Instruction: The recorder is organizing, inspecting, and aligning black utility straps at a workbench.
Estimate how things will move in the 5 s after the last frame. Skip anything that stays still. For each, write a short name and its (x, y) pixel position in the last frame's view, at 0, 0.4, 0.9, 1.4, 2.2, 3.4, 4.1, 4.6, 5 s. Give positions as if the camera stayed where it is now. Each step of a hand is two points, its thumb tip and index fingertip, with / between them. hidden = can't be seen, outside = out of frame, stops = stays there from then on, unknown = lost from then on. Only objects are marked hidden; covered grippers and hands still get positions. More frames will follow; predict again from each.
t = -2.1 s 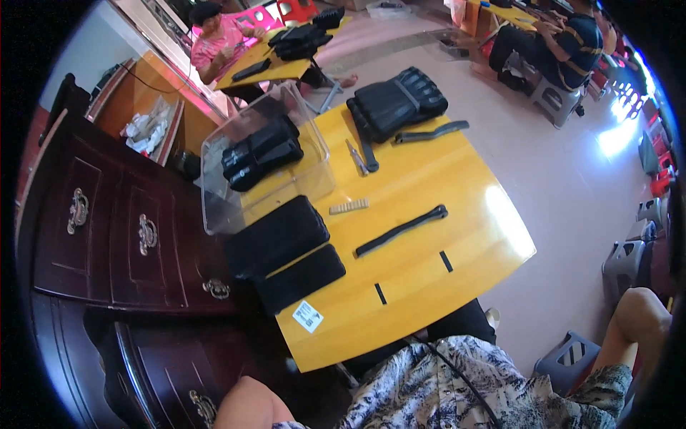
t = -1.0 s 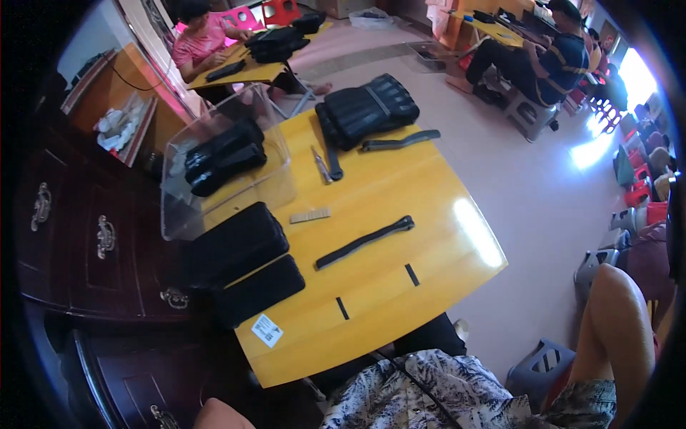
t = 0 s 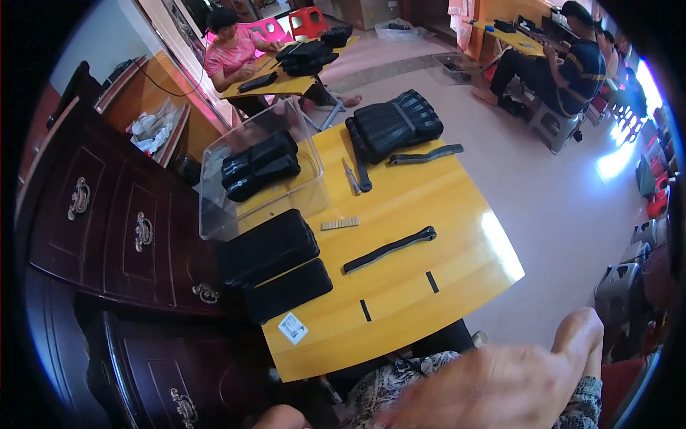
black hook-and-loop strap: (389, 248) (389, 248) (389, 248) (389, 248) (389, 248) (449, 256) (470, 268) (468, 264) (467, 262)

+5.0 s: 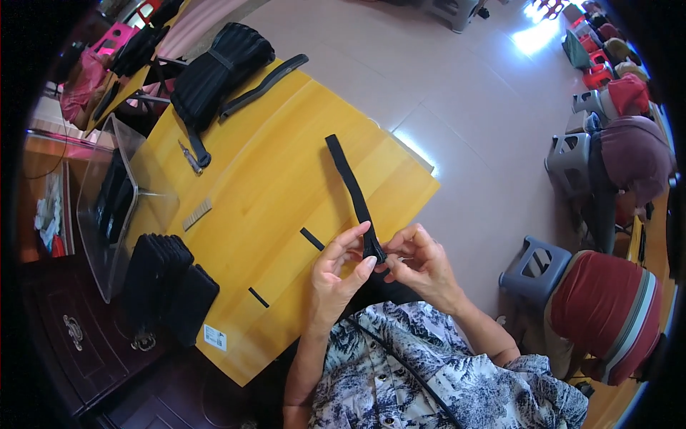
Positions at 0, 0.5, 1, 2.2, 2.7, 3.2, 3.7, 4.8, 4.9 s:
black hook-and-loop strap: (356, 196) (336, 194) (343, 197) (356, 189) (318, 184) (501, 81) (457, 192) (348, 208) (362, 204)
black hook-and-loop strap: hidden hidden hidden hidden hidden (226, 236) (187, 186) stops
left hand: (374, 259)/(366, 224) (371, 257)/(362, 225) (364, 259)/(362, 226) (371, 239)/(372, 227) (365, 205)/(374, 187) (273, 276)/(277, 248) (199, 188)/(207, 185) (340, 248)/(346, 233) (351, 249)/(353, 235)
right hand: (389, 262)/(393, 247) (385, 255)/(387, 244) (383, 258)/(385, 257) (406, 212)/(412, 204) (396, 196)/(378, 183) (563, 67)/(546, 56) (517, 127)/(491, 130) (362, 260)/(352, 239) (369, 260)/(362, 238)

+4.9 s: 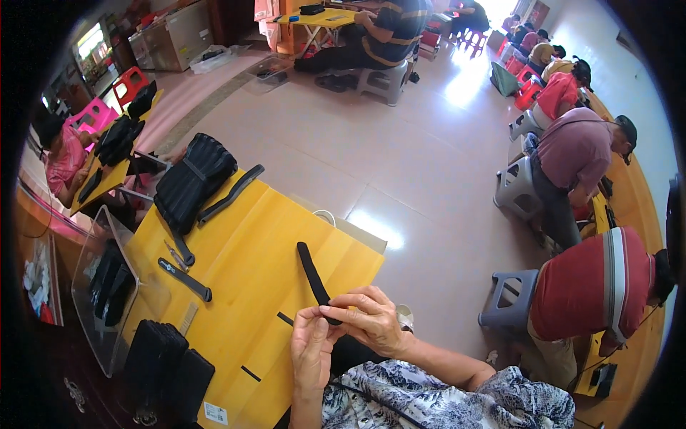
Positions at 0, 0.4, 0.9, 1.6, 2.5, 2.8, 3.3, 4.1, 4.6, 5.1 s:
black hook-and-loop strap: (316, 283) (310, 286) (316, 286) (320, 281) (326, 280) (328, 279) (322, 274) (327, 286) (345, 264) (395, 187)
left hand: (320, 320)/(320, 310) (323, 325)/(316, 315) (332, 333)/(328, 332) (341, 328)/(334, 326) (344, 330)/(336, 323) (344, 330)/(336, 322) (334, 325)/(330, 318) (338, 321)/(339, 317) (343, 309)/(350, 311) (357, 295)/(358, 309)
right hand: (336, 327)/(325, 310) (342, 335)/(339, 321) (344, 337)/(345, 328) (350, 334)/(349, 323) (352, 328)/(356, 322) (348, 329)/(354, 323) (345, 328)/(349, 320) (358, 288)/(365, 293) (344, 321)/(337, 296) (404, 135)/(392, 148)

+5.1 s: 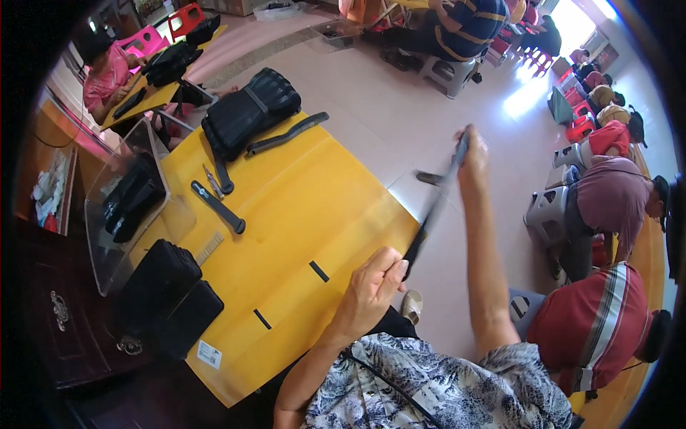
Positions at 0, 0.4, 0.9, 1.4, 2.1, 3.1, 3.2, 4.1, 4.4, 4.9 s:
black hook-and-loop strap: (451, 172) (460, 162) (386, 224) (353, 238) (382, 248) (376, 237) (380, 238) (373, 249) (363, 252) (363, 251)
black hook-and-loop strap: (418, 241) (270, 216) (255, 227) (266, 225) stops
stack of dark gray straps: (287, 135) (287, 135) (287, 135) (287, 135) (287, 138) (269, 146) stops
left hand: (404, 260)/(399, 276) (274, 250)/(275, 263) (270, 265)/(266, 263) (360, 280)/(362, 273) (379, 287)/(380, 281) (379, 277)/(381, 280) (381, 276)/(383, 279) (365, 283)/(371, 288) (361, 291)/(366, 296) (372, 298)/(372, 293)
right hand: (473, 126)/(458, 135) (507, 127)/(490, 132) (423, 230)/(421, 224) (373, 280)/(381, 270) (301, 147)/(295, 131) (558, 391)/(543, 396) (560, 395)/(554, 397) (522, 318)/(520, 312) (388, 303)/(390, 294) (385, 297)/(385, 292)

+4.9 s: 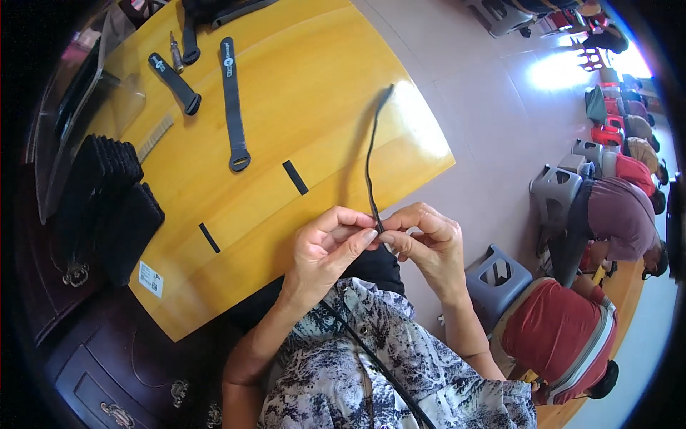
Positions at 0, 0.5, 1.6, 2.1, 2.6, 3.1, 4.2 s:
black hook-and-loop strap: (369, 161) (357, 156) (397, 159) (402, 159) (403, 155) (399, 152) (407, 166)
left hand: (368, 232)/(369, 225) (363, 235)/(363, 227) (357, 220)/(354, 207) (348, 216)/(349, 204) (359, 214)/(356, 203) (358, 217)/(351, 204) (366, 214)/(360, 229)
right hand: (385, 235)/(387, 226) (381, 232)/(380, 226) (366, 215)/(372, 211) (365, 210)/(368, 211) (369, 214)/(375, 211) (363, 213)/(381, 211) (369, 233)/(389, 230)

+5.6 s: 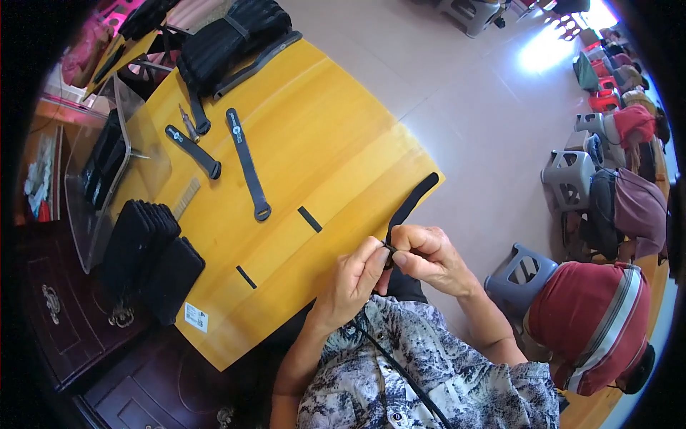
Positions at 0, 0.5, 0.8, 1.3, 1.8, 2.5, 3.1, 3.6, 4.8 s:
black hook-and-loop strap: (409, 204) (377, 184) (436, 119) (421, 35) (387, 72) (319, 120) (318, 118) (313, 94) (392, 30)
black hook-and-loop strap: hidden hidden (421, 179) (357, 114) (278, 117) (297, 123) (292, 123) (290, 96) (304, 88)
left hand: (386, 249)/(381, 265) (407, 224)/(411, 233) (415, 214)/(405, 226) (317, 173)/(321, 192) (279, 155)/(299, 168) (289, 151)/(301, 174) (281, 148)/(277, 170) (298, 122)/(298, 106) (299, 89)/(310, 101)
right hand: (391, 260)/(412, 261) (421, 217)/(401, 210) (460, 81)/(439, 90) outside/(436, 6) (429, 69)/(408, 71) (331, 176)/(325, 153) (316, 130)/(307, 106) (329, 99)/(332, 94) (411, 30)/(410, 29)

